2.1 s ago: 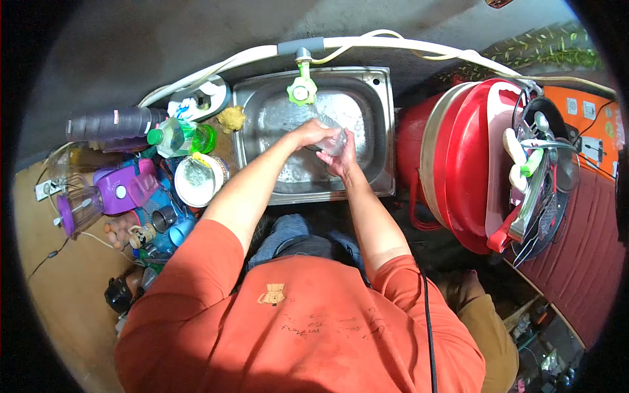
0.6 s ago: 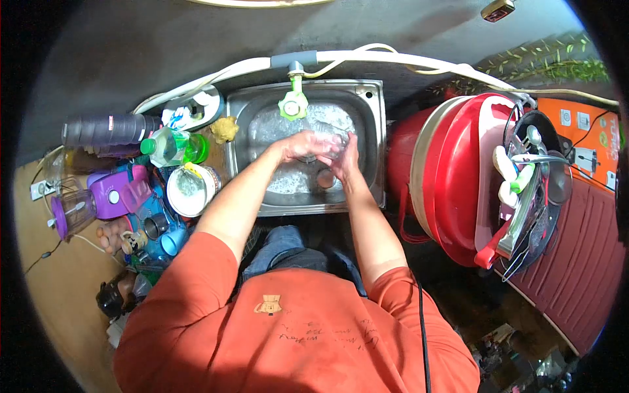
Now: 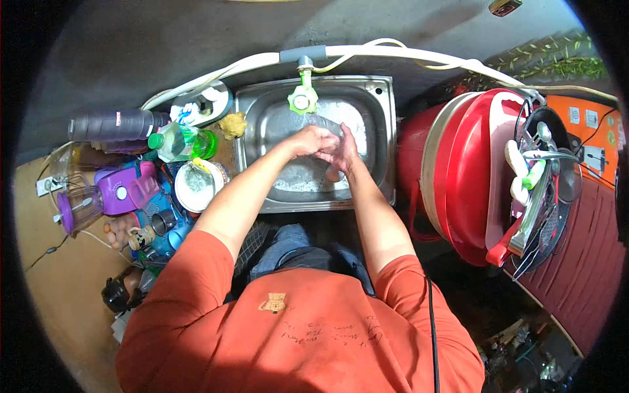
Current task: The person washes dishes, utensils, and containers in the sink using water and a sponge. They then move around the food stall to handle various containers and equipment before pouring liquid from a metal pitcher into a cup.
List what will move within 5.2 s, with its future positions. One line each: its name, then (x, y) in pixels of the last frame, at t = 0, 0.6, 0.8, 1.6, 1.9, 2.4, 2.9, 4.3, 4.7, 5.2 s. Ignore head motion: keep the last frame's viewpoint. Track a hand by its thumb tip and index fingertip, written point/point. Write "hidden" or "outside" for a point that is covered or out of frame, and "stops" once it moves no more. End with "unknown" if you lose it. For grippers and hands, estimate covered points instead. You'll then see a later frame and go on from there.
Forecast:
small steel cup: (332, 174) hidden hidden hidden hidden hidden hidden (339, 160) (345, 165) (347, 159)
left hand: (338, 139)/(340, 142) (336, 124)/(328, 126) (339, 146)/(336, 145) (333, 143)/(328, 143) (338, 147)/(336, 144) (337, 138)/(340, 133) (341, 141)/(342, 140) (333, 129)/(316, 109) (328, 118)/(326, 119) (328, 121)/(324, 111)
right hand: (337, 124)/(319, 130) (347, 125)/(326, 130) (349, 126)/(330, 129) (347, 128)/(328, 133) (341, 129)/(322, 134) (340, 125)/(323, 130) (348, 127)/(328, 129) (347, 141)/(342, 146) (342, 168)/(349, 152) (336, 156)/(349, 155)

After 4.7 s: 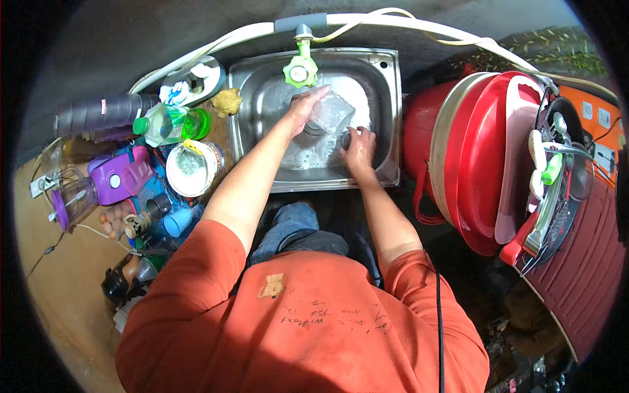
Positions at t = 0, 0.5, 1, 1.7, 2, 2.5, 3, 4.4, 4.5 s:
clear plastic cup: (329, 113) (324, 115) (317, 138) (302, 147) (304, 156) (316, 105) (323, 100) (317, 108) (320, 115)
small steel cup: (347, 142) (349, 136) (323, 95) (306, 100) (312, 101) (329, 106) (357, 134) (365, 129) (365, 132)
left hand: (329, 92)/(327, 93) (329, 95)/(325, 85) (314, 107)/(326, 112) (287, 120)/(302, 121) (298, 132)/(306, 131) (323, 122)/(309, 101) (337, 104)/(320, 87) (328, 107)/(306, 83) (317, 104)/(305, 87)
right hand: (344, 146)/(351, 128) (337, 132)/(351, 132) (328, 95)/(316, 95) (307, 90)/(304, 94) (322, 86)/(311, 90) (321, 115)/(335, 90) (346, 128)/(366, 126) (366, 124)/(367, 117) (358, 127)/(363, 119)

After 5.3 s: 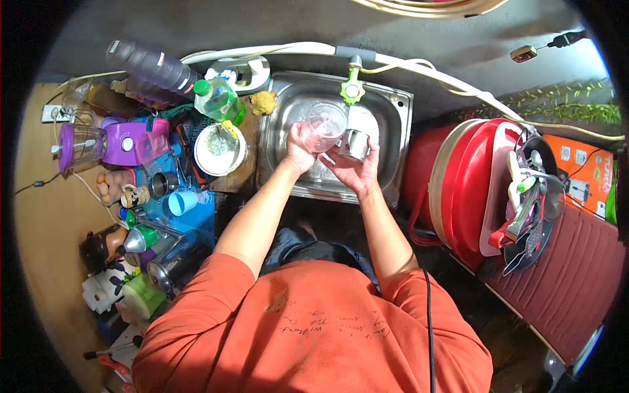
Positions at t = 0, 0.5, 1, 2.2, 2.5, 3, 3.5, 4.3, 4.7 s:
clear plastic cup: (323, 127) (372, 129) (382, 121) (338, 135) (277, 133) (113, 185) (145, 172) (143, 181) (143, 181)
small steel cup: (355, 144) (397, 152) (404, 154) (371, 160) (330, 148) (317, 119) (323, 119) (243, 164) (192, 186)
left hand: (299, 121)/(324, 118) (364, 100)/(351, 87) (350, 97)/(361, 83) (335, 173)/(322, 116) (273, 170)/(257, 109) (110, 195)/(93, 176) (143, 194)/(131, 171) (192, 200)/(193, 174) (112, 204)/(111, 204)
right hand: (373, 137)/(341, 131) (414, 154)/(397, 140) (420, 153)/(400, 135) (388, 156)/(369, 139) (345, 145)/(318, 126) (328, 113)/(323, 100) (342, 105)/(333, 99) (201, 186)/(215, 161) (194, 157)/(201, 134)

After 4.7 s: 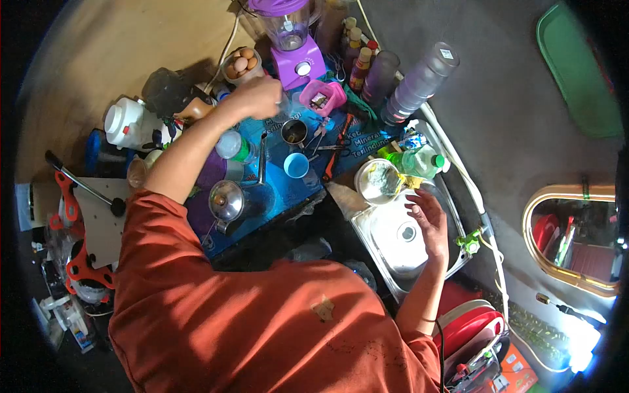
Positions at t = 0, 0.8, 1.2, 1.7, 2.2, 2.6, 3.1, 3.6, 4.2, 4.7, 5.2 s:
small steel cup: (338, 180) (254, 125) stops
steel gooseneck pitcher with lid: (236, 201) (236, 201) (236, 201) (236, 201) (237, 200) (236, 201) (242, 255) (425, 293) (400, 290) (408, 280) (410, 275)
left hand: (271, 107)/(267, 103) (258, 101)/(258, 97) (301, 180)/(300, 174) (205, 188)/(192, 191) (211, 210)/(223, 214) (217, 223)/(227, 224) (223, 290)/(230, 287) (403, 340)/(406, 338) (310, 270)/(306, 262) (218, 214)/(180, 206) (208, 230)/(177, 215)
right hand: (412, 207)/(416, 191) (421, 227)/(420, 219) (421, 227)/(419, 219) (414, 235)/(413, 226) (382, 223)/(385, 222) (364, 223)/(368, 219) (401, 276)/(410, 266) (373, 331)/(389, 318) (398, 305)/(396, 307) (431, 291)/(422, 281) (431, 288)/(421, 277)

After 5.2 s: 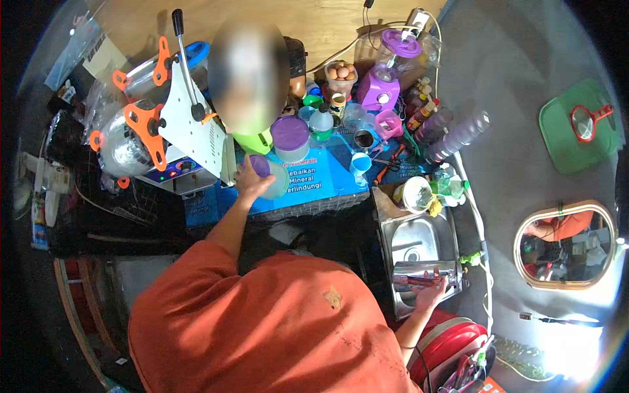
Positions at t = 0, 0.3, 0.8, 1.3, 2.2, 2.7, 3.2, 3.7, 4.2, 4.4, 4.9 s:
steel gooseneck pitcher with lid: (425, 274) (424, 273) (433, 284) (423, 297) (411, 290) (410, 293) (413, 289) (411, 284) (401, 290) (389, 298) (385, 347)
purple-lidded plastic container with green band: (267, 177) (267, 184) (395, 212) (452, 269) (454, 291) (455, 298) (447, 297) (447, 299) (425, 304) (417, 303) (388, 326)
purple-lidded translucent plastic container: (290, 139) (290, 139) (290, 139) (290, 139) (290, 139) (290, 139) (290, 139) (297, 140) (296, 151) (302, 158) (319, 183)
left hand: (270, 179)/(245, 155) (260, 180)/(240, 168) (388, 217)/(390, 168) (447, 289)/(490, 257) (446, 326)/(487, 296) (451, 330)/(489, 302) (353, 164)/(352, 152) (314, 142)/(291, 108) (309, 158)/(302, 122) (314, 167)/(310, 130) (322, 198)/(332, 160)
right hand: (446, 279)/(437, 273) (440, 275)/(439, 269) (451, 274)/(447, 271) (461, 292)/(458, 278) (460, 308)/(459, 294) (458, 314)/(459, 299) (456, 309)/(456, 297) (453, 304)/(454, 295) (443, 324)/(448, 313) (433, 334)/(436, 323) (402, 369)/(407, 358)

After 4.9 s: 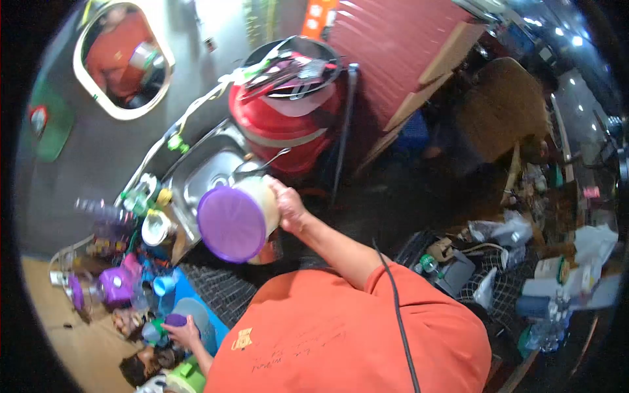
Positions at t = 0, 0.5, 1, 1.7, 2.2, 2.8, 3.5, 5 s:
steel gooseneck pitcher with lid: (257, 211) (352, 203) (434, 206) (466, 183) (483, 169) (483, 171) stops
purple-lidded plastic container with green band: (239, 219) (335, 237) (416, 224) (450, 187) (467, 167) (471, 162) (470, 164) (467, 170)
purple-lidded translucent plastic container: (187, 318) (221, 275) (290, 217) (360, 149) (382, 137) (391, 132) (388, 135) (388, 145)
left hand: (188, 318)/(159, 324) (214, 279)/(186, 277) (268, 223)/(269, 210) (342, 136)/(352, 135) (364, 121)/(375, 126) (378, 119)/(386, 124) (374, 122)/(385, 126) (373, 123)/(386, 130)
right hand: (269, 179)/(257, 181) (369, 197)/(357, 202) (451, 210)/(442, 206) (481, 191)/(473, 184) (494, 175)/(488, 167) (496, 171)/(489, 163) (495, 172)/(488, 166) (494, 182)/(488, 173)

